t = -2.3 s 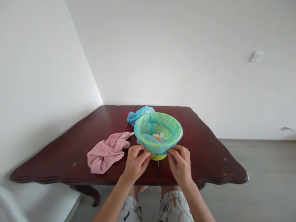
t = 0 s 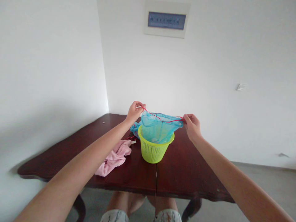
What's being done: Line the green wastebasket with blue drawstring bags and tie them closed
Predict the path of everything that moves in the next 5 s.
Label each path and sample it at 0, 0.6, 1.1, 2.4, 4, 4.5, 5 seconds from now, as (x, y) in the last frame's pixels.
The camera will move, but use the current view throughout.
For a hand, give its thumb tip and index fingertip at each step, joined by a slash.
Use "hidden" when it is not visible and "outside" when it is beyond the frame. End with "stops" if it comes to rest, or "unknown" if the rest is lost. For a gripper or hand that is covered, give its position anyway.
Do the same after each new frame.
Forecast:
blue drawstring bag: (159, 126) (158, 135) (158, 135) (158, 142) (154, 143) (161, 152) (164, 141)
left hand: (146, 105)/(142, 105) (133, 119)/(137, 122) (134, 125)/(135, 127) (178, 131)/(173, 129) (162, 117)/(163, 129) (168, 136)/(176, 131) (156, 158)/(150, 168)
right hand: (183, 114)/(185, 118) (168, 147)/(177, 151) (183, 143)/(187, 141) (170, 123)/(159, 113) (157, 148)/(163, 153) (164, 132)/(159, 143) (176, 118)/(176, 128)

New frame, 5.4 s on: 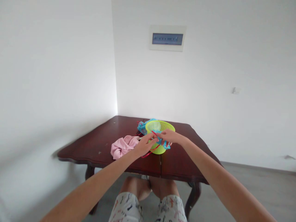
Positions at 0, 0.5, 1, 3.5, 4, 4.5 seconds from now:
green mesh wastebasket: (159, 136) (159, 136) (159, 136) (162, 141) (163, 141) (164, 142)
blue drawstring bag: (161, 139) (166, 116) (181, 113) (174, 123) stops
pink cloth: (123, 147) (123, 147) (123, 147) (156, 132) (160, 140) (164, 148)
left hand: (157, 138)/(156, 141) (146, 137)/(145, 136) (143, 144)/(142, 147) (158, 141)/(150, 133) (161, 142)/(152, 135) (160, 144)/(152, 136)
right hand: (154, 134)/(160, 142) (168, 112)/(175, 99) (180, 104)/(182, 94) (160, 129)/(154, 128) unknown

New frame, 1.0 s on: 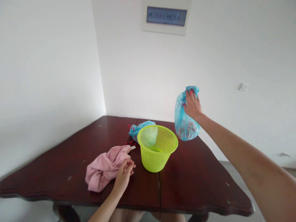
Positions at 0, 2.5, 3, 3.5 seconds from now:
green mesh wastebasket: (157, 149) (161, 159) (163, 159) (165, 161)
blue drawstring bag: (186, 117) (180, 135) stops
pink cloth: (106, 167) (152, 140) (157, 151) (164, 163)
left hand: (135, 163)/(133, 166) (156, 165)/(144, 148) (161, 166)/(147, 151) (160, 168)/(148, 154)
right hand: (185, 104)/(187, 91) (158, 140)/(150, 139) unknown

